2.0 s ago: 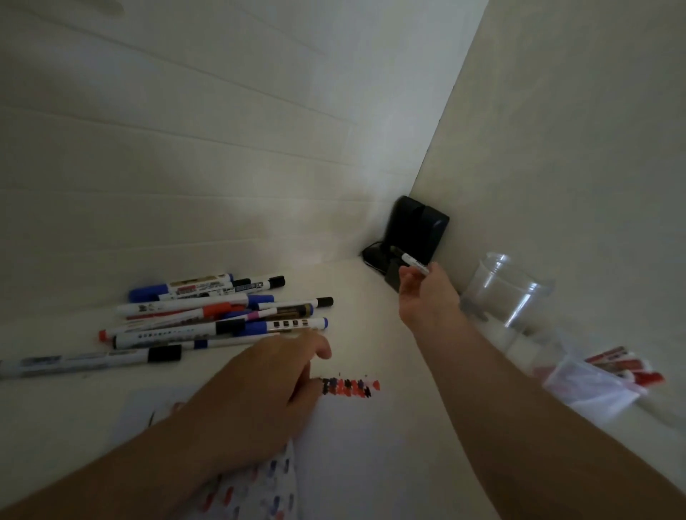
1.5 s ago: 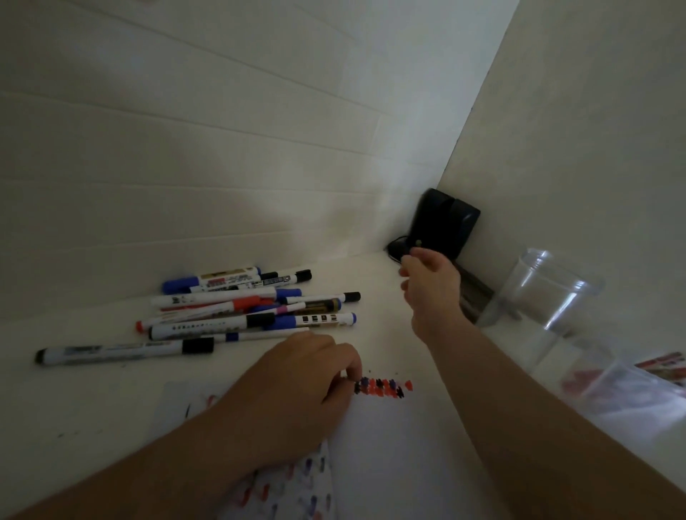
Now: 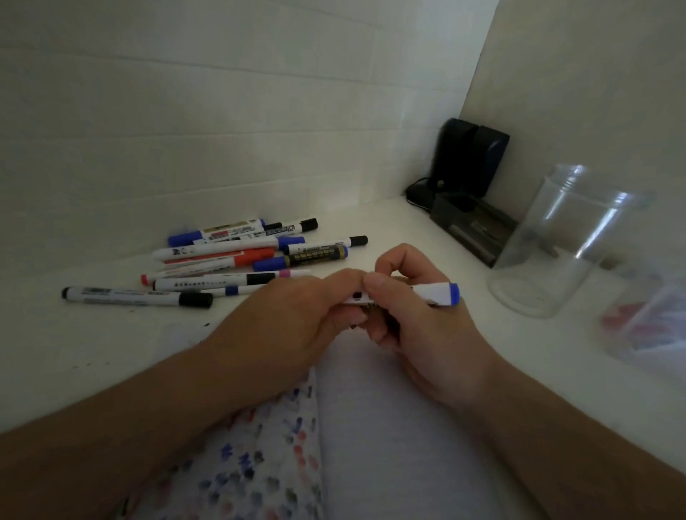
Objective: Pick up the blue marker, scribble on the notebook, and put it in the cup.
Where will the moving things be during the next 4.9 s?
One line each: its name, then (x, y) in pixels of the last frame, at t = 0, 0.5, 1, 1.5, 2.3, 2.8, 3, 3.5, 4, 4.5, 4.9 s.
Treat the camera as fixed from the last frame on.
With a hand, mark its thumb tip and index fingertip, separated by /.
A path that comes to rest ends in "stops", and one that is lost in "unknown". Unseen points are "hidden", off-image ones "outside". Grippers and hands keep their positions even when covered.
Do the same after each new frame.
thick blue-capped marker with gold label: (399, 295) (463, 284) (457, 287) (459, 287) (458, 287) (431, 286) (422, 288) (390, 298) (378, 297) (376, 297) (373, 300)
left hand: (365, 297)/(378, 287) (388, 367)/(378, 307) (388, 368)/(372, 313) (388, 371)/(373, 317) (389, 374)/(377, 318) (321, 329)/(319, 319) (345, 316)/(368, 286) (362, 318)/(381, 299) (363, 319)/(375, 282) (355, 307)/(341, 296) (356, 314)/(347, 304)
right hand: (365, 280)/(375, 291) (418, 296)/(439, 303) (417, 302)/(440, 306) (421, 302)/(447, 304) (417, 304)/(446, 306) (425, 282)/(416, 283) (437, 277)/(411, 279) (412, 287)/(410, 292) (403, 291)/(394, 287) (395, 280)/(389, 305) (384, 287)/(390, 295)

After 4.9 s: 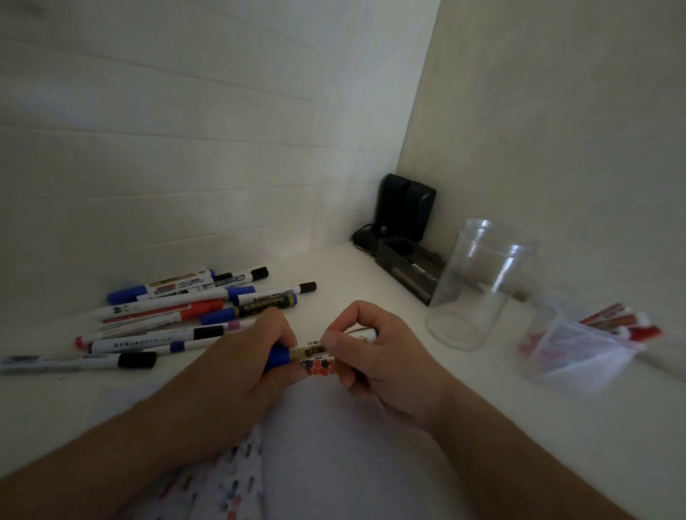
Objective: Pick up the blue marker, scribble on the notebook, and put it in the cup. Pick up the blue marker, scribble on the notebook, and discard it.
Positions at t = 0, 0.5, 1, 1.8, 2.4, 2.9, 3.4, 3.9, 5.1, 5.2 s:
thick blue-capped marker with gold label: (319, 346) (536, 237) (472, 298) stops
thin white marker with blue band: (188, 345) (188, 345) (188, 345) (188, 345) (334, 332) (354, 322) (409, 333) stops
left hand: (303, 362)/(294, 353) (315, 393)/(322, 395) (271, 343)/(285, 344) (240, 347)/(234, 331) (307, 337)/(313, 339) (321, 353)/(311, 318) (328, 411)/(320, 365) stops
right hand: (327, 334)/(334, 341) (558, 223)/(549, 232) (343, 332)/(334, 334) (320, 337)/(314, 338) (336, 289)/(288, 296) (335, 303)/(311, 296) (362, 347)/(382, 353) (366, 353)/(386, 359) (371, 350)/(391, 357) (371, 353)/(391, 357)

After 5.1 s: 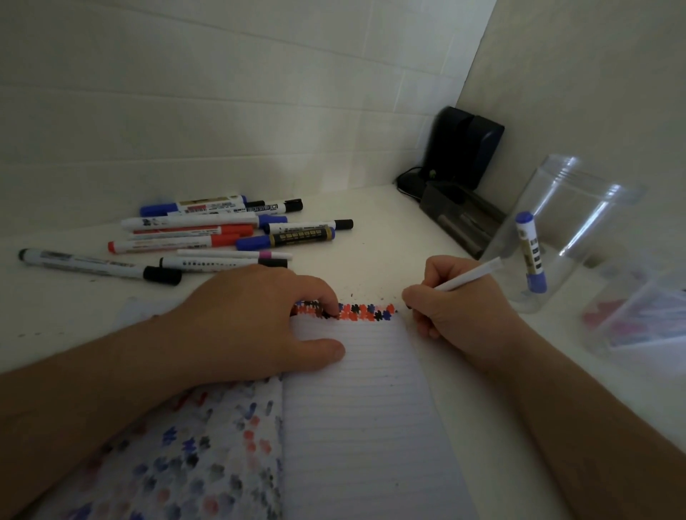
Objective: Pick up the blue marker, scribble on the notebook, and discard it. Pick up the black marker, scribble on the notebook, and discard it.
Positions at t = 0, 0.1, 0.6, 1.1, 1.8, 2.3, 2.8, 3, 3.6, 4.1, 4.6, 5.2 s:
thin white marker with blue band: (452, 284) (452, 284) (422, 268) (387, 285) (378, 280) (368, 281) outside outside hidden hidden hidden hidden
white black-capped marker with a line of lettering: (223, 264) (223, 264) (223, 264) (223, 264) (223, 264) (223, 264) (223, 264) hidden hidden hidden (259, 263) (405, 242)
left hand: (357, 349)/(351, 301) (356, 348)/(350, 302) (315, 276)/(332, 271) (327, 288)/(327, 281) (327, 293)/(339, 274) (319, 284)/(331, 274) outside outside outside (394, 269)/(414, 266) (279, 275)/(275, 263) (357, 254)/(348, 251)
right hand: (406, 295)/(430, 303) (407, 298)/(430, 304) (441, 257)/(402, 267) (405, 282)/(387, 279) (401, 272)/(394, 287) (386, 278)/(387, 290) outside outside outside (454, 298)/(448, 272) (331, 262)/(326, 244) (393, 207)/(381, 234)

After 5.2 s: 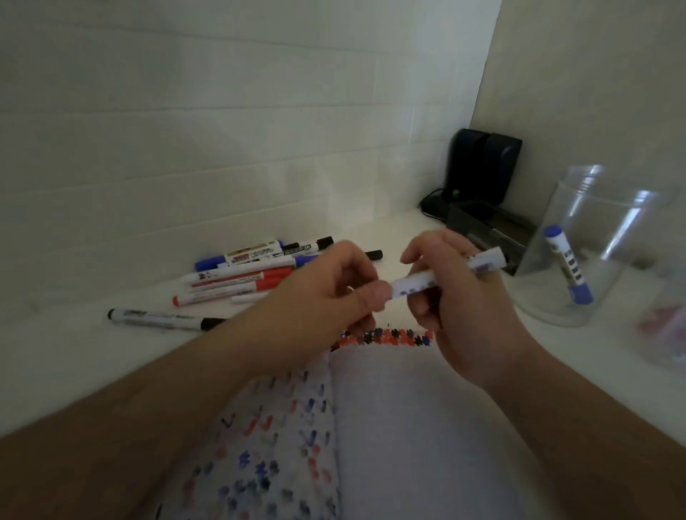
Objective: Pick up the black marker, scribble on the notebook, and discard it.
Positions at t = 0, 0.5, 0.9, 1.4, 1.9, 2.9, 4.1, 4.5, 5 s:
white black-capped marker with a line of lettering: (427, 280) (435, 278) (486, 292) (487, 303) (486, 305) (494, 300) (418, 313) (412, 313) outside
left hand: (388, 288)/(379, 286) (415, 323)/(398, 287) (431, 388)/(422, 328) (433, 384)/(424, 328) (433, 385)/(425, 328) (386, 327)/(400, 302) (394, 309)/(390, 315) (388, 305)/(385, 317) outside
right hand: (416, 242)/(408, 267) (414, 253)/(408, 256) (440, 304)/(464, 306) (449, 314)/(476, 322) (449, 319)/(473, 325) (453, 314)/(481, 318) (436, 293)/(441, 321) (423, 298)/(440, 324) outside

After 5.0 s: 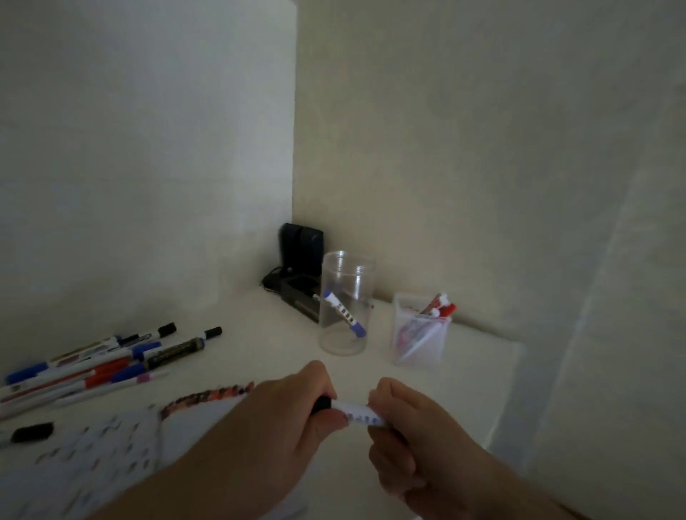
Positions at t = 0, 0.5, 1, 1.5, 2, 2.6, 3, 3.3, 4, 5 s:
white black-capped marker with a line of lettering: (359, 414) outside outside hidden hidden hidden hidden hidden hidden hidden
white marker with black cap and black end: (13, 436) (13, 436) (13, 436) (13, 436) outside (188, 374) (185, 371) (199, 344) (204, 343) (219, 356)
left hand: (358, 410)/(332, 409) outside outside (337, 382)/(359, 371) (38, 429)/(55, 417) (148, 359)/(164, 334) (195, 351)/(192, 368) (164, 338)/(169, 361) (195, 361)/(189, 372) (196, 430)/(197, 387)
right hand: (358, 407)/(392, 427) outside outside (359, 385)/(351, 376) (152, 384)/(140, 387) (176, 339)/(177, 328) (163, 390)/(170, 341) (218, 329)/(181, 345) (186, 340)/(196, 352) (181, 382)/(198, 378)

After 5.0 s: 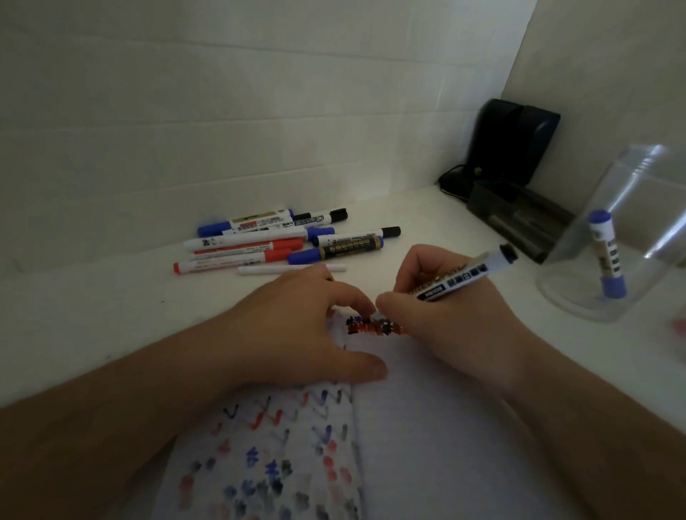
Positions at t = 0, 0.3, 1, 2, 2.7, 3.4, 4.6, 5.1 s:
white marker with black cap and black end: (448, 282) (464, 249) (563, 274) (547, 292) (550, 290) (569, 287) (497, 310) (509, 222)
left hand: (395, 371)/(386, 307) (382, 359)/(376, 320) (448, 375)/(473, 346) (456, 386)/(483, 335) (455, 386)/(480, 333) (406, 311)/(406, 276) (400, 323)/(409, 305) (377, 261)/(383, 259)
right hand: (376, 298)/(400, 300) (414, 257)/(439, 274) (487, 282)/(518, 290) (474, 301)/(503, 309) (478, 297)/(509, 306) (543, 270)/(495, 282) (497, 307)/(475, 307) (514, 265)/(511, 254)

